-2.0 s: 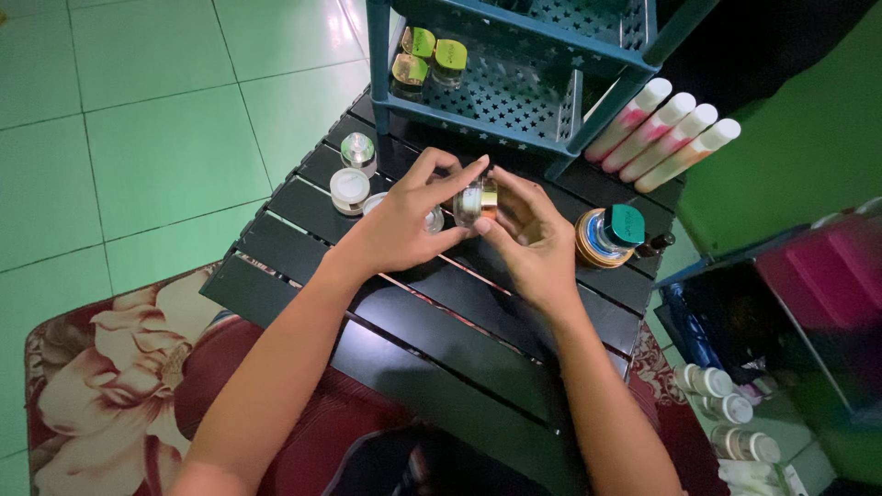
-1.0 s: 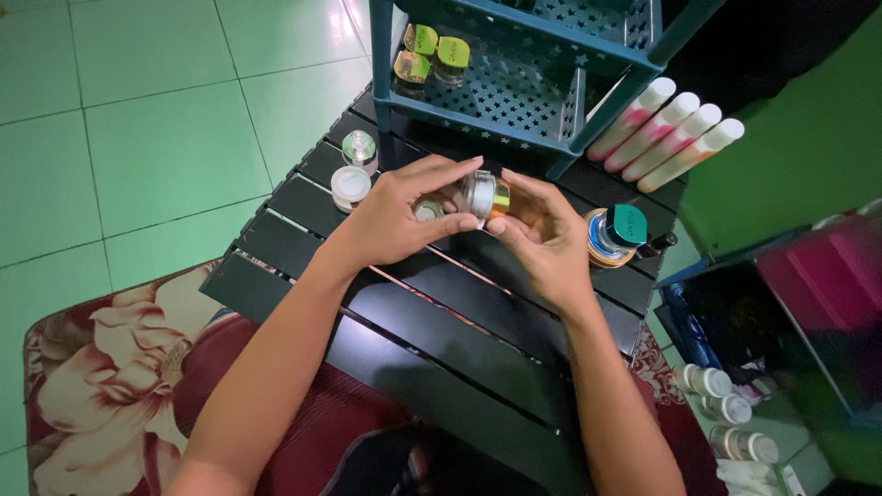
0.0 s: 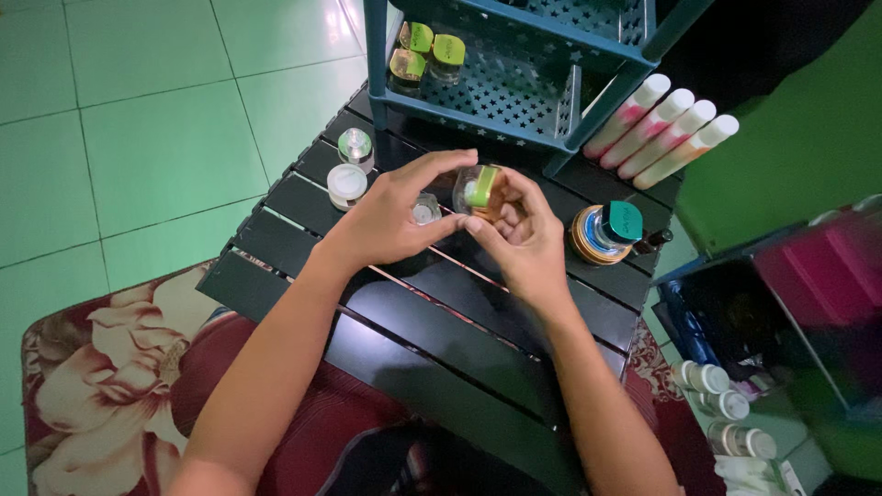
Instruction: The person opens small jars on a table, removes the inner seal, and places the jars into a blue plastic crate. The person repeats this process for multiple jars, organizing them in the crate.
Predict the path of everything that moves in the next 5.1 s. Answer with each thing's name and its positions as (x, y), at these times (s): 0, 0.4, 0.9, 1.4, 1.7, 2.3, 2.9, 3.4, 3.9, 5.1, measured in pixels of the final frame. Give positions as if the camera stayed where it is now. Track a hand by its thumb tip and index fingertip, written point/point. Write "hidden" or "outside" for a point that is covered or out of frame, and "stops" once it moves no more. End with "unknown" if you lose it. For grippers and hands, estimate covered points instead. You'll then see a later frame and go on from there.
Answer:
clear jar with shiny gold-green lid: (478, 192) (483, 200) (479, 198) (486, 175) (485, 94) (444, 79) (438, 74) (440, 84) stops
clear jar with white inner seal: (426, 211) (426, 211) (426, 211) (426, 211) (426, 211) (426, 211) (426, 211) (426, 211) hidden (465, 200)
left hand: (462, 225)/(472, 154) (465, 229)/(477, 166) (466, 226)/(470, 169) (439, 172)/(430, 138) (425, 158)/(414, 127) (410, 150)/(401, 121) (412, 149)/(402, 124) (395, 131)/(399, 123) (446, 194)/(441, 178) (468, 222)/(470, 161)
right hand: (472, 220)/(495, 170) (463, 219)/(495, 182) (456, 213)/(493, 184) (467, 190)/(494, 149) (460, 109)/(494, 74) (433, 92)/(472, 58) (438, 84)/(455, 77) (439, 167)/(447, 152) (417, 251)/(426, 199) (523, 182)/(461, 180)

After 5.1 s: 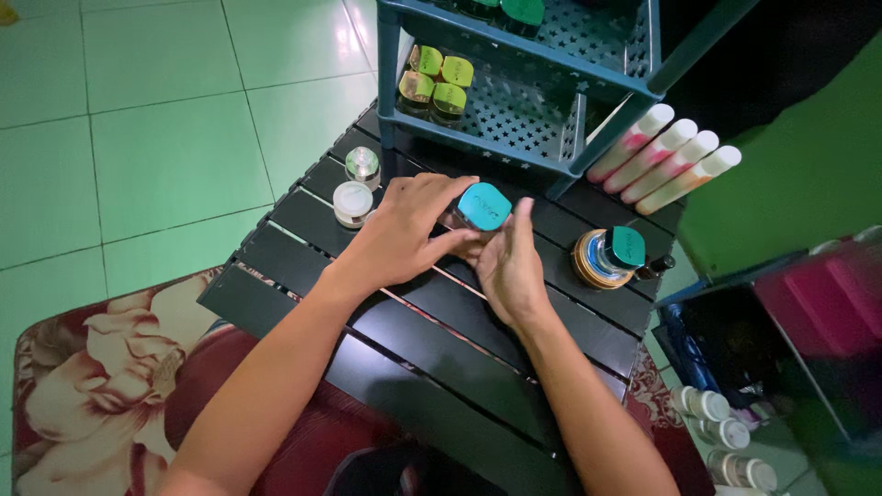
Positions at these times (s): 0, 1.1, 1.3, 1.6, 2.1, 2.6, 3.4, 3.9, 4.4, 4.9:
clear jar with white inner seal: (469, 216) (473, 239) (473, 236) (469, 236) (468, 221) (467, 213) (466, 199) (467, 190) stops
teal jar lid with white inside: (484, 207) (481, 233) (481, 228) (481, 233) (486, 221) (486, 208) (489, 201) (509, 200) (518, 205) (520, 221)
left hand: (471, 240)/(475, 180) (465, 261)/(484, 200) (467, 260)/(484, 197) (460, 261)/(484, 203) (473, 259)/(478, 198) (477, 247)/(481, 178) (472, 216)/(472, 181) (457, 198)/(466, 171) (466, 236)/(448, 181) (463, 228)/(453, 174)
right hand: (527, 202)/(465, 197) (510, 204)/(490, 216) (514, 210)/(489, 214) (482, 217)/(484, 219) (517, 206)/(490, 212) (497, 210)/(479, 197) (484, 229)/(491, 190) (505, 219)/(520, 173) (548, 216)/(518, 174) (549, 227)/(527, 197)

